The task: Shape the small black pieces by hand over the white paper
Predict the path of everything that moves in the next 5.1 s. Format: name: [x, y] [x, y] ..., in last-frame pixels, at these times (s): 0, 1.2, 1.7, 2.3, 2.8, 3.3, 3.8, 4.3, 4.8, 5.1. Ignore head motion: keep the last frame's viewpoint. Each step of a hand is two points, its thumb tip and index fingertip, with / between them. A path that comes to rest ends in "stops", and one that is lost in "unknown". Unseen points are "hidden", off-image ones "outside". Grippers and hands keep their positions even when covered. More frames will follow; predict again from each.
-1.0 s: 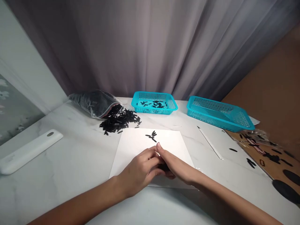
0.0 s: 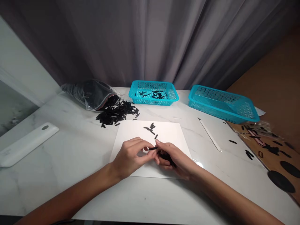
small black oblong piece: [153, 148] [155, 152] [155, 152] [155, 154] [156, 153] [157, 154] [155, 157] [157, 156] [158, 160] [159, 161]
bunch of small black pieces: [166, 157] [170, 155] [169, 154] [170, 160] [171, 150] [172, 151] [169, 154] [173, 164] [174, 165] [175, 166]
left hand: [153, 149]/[154, 150] [157, 155]/[156, 152] [156, 157]/[153, 154] [157, 157]/[153, 154] [157, 156]/[154, 155] [152, 153]/[157, 152] [149, 157]/[162, 149] [156, 158]/[160, 154] [158, 160]/[157, 160] [156, 159]/[156, 161]
right hand: [156, 138]/[159, 161] [159, 141]/[162, 152] [158, 143]/[160, 152] [156, 149]/[159, 158] [159, 153]/[159, 157] [161, 155]/[160, 158] [156, 160]/[158, 161] [159, 151]/[160, 160] [160, 157]/[163, 162] [161, 158]/[163, 163]

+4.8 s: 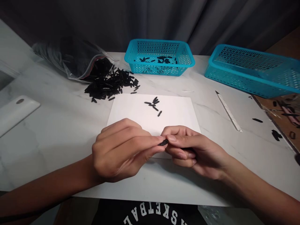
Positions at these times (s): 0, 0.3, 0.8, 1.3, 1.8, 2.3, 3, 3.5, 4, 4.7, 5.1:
small black oblong piece: [163, 142] [164, 144] [162, 142] [165, 146] [164, 151] [165, 155] [163, 145] [163, 149] [163, 151] stops
bunch of small black pieces: [188, 150] [189, 152] hidden hidden hidden hidden hidden [185, 140] [185, 141] [187, 143] [188, 142]
left hand: [162, 143]/[162, 143] [160, 142]/[160, 144] [161, 142]/[163, 141] [154, 147]/[157, 146] [157, 150]/[160, 152] [152, 159]/[161, 162] [155, 150]/[160, 155] [157, 147]/[158, 151] [161, 149]/[153, 150] [155, 152]/[160, 154] [158, 152]/[156, 151]
right hand: [166, 138]/[170, 146] [167, 140]/[169, 147] [166, 137]/[167, 148] [164, 141]/[167, 153] [163, 147]/[166, 158] [167, 150]/[167, 153] [163, 139]/[162, 145] [163, 148]/[163, 148] [164, 150]/[165, 151] [166, 155]/[168, 152] [165, 155]/[167, 151]

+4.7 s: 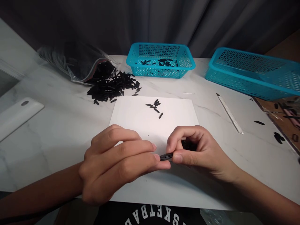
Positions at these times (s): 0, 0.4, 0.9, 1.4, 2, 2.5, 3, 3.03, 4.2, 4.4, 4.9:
small black oblong piece: [166, 156] [166, 155] [164, 156] [163, 157] [164, 154] [191, 125] hidden hidden [255, 115] stops
left hand: [157, 154]/[161, 156] [160, 154]/[157, 153] [159, 159]/[165, 155] [162, 152]/[164, 155] [162, 154]/[159, 155] [162, 147]/[153, 143] [159, 142]/[155, 140] [159, 142]/[155, 141] [154, 127]/[152, 129] [158, 133]/[152, 131] [160, 137]/[158, 134]
right hand: [167, 157]/[170, 154] [167, 157]/[169, 153] [163, 157]/[165, 154] [163, 156]/[162, 155] [165, 154]/[166, 153] [192, 123]/[193, 122] unknown

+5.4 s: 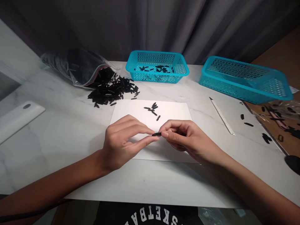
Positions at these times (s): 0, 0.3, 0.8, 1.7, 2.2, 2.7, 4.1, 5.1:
bunch of small black pieces: hidden hidden hidden [183, 147] [183, 142] [182, 136] [167, 142] [183, 135]
left hand: [158, 137]/[153, 135] [156, 134]/[156, 132] [155, 134]/[156, 134] [153, 133]/[154, 138] [152, 132]/[152, 139] [152, 134]/[152, 141] [154, 140]/[158, 138] [154, 134]/[156, 133]
right hand: [161, 132]/[161, 140] [163, 130]/[165, 139] [164, 128]/[163, 140] [164, 129]/[163, 142] [163, 133]/[162, 144] [162, 136]/[161, 145] [154, 129]/[148, 130] [162, 137]/[161, 136]

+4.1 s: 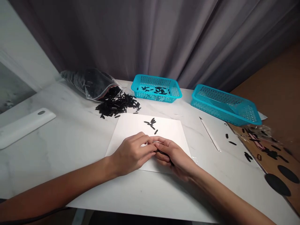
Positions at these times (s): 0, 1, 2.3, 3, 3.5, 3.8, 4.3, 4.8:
bunch of small black pieces: [164, 153] [176, 147] hidden hidden [159, 139] [161, 154] [173, 148] [175, 148]
left hand: [152, 151]/[156, 149] [153, 145]/[155, 144] [152, 145]/[154, 150] [150, 143]/[152, 147] [152, 143]/[154, 137] [154, 154]/[154, 154] [152, 146]/[153, 149] [157, 150]/[156, 146]
right hand: [153, 141]/[148, 142] [159, 147]/[159, 147] [162, 143]/[161, 152] [162, 134]/[161, 142] [154, 115]/[150, 136] [154, 128]/[149, 153] [158, 144]/[155, 147] [161, 146]/[159, 148]

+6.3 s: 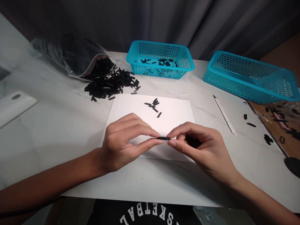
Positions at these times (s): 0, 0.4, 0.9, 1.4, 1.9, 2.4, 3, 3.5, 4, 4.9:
small black oblong piece: [163, 138] [164, 139] [164, 140] [164, 140] [166, 123] hidden hidden hidden hidden hidden
bunch of small black pieces: [192, 141] [192, 141] [191, 141] [192, 142] [198, 126] [171, 147] [175, 142] [187, 137] [190, 138] [192, 139]
left hand: [164, 141]/[160, 137] [164, 142]/[158, 139] [161, 142]/[157, 141] [162, 143]/[158, 141] [161, 141]/[157, 124] [160, 142]/[164, 137] [156, 136]/[159, 134] [159, 136]/[158, 133] [157, 134]/[157, 133] [157, 134]/[159, 132]
right hand: [168, 140]/[169, 140] [167, 141]/[169, 141] [167, 141]/[167, 140] [168, 142]/[169, 142] [171, 119]/[174, 119] [164, 109]/[144, 127] [157, 123]/[152, 134] [164, 132]/[163, 132] [167, 131]/[166, 131] [168, 134]/[166, 135]

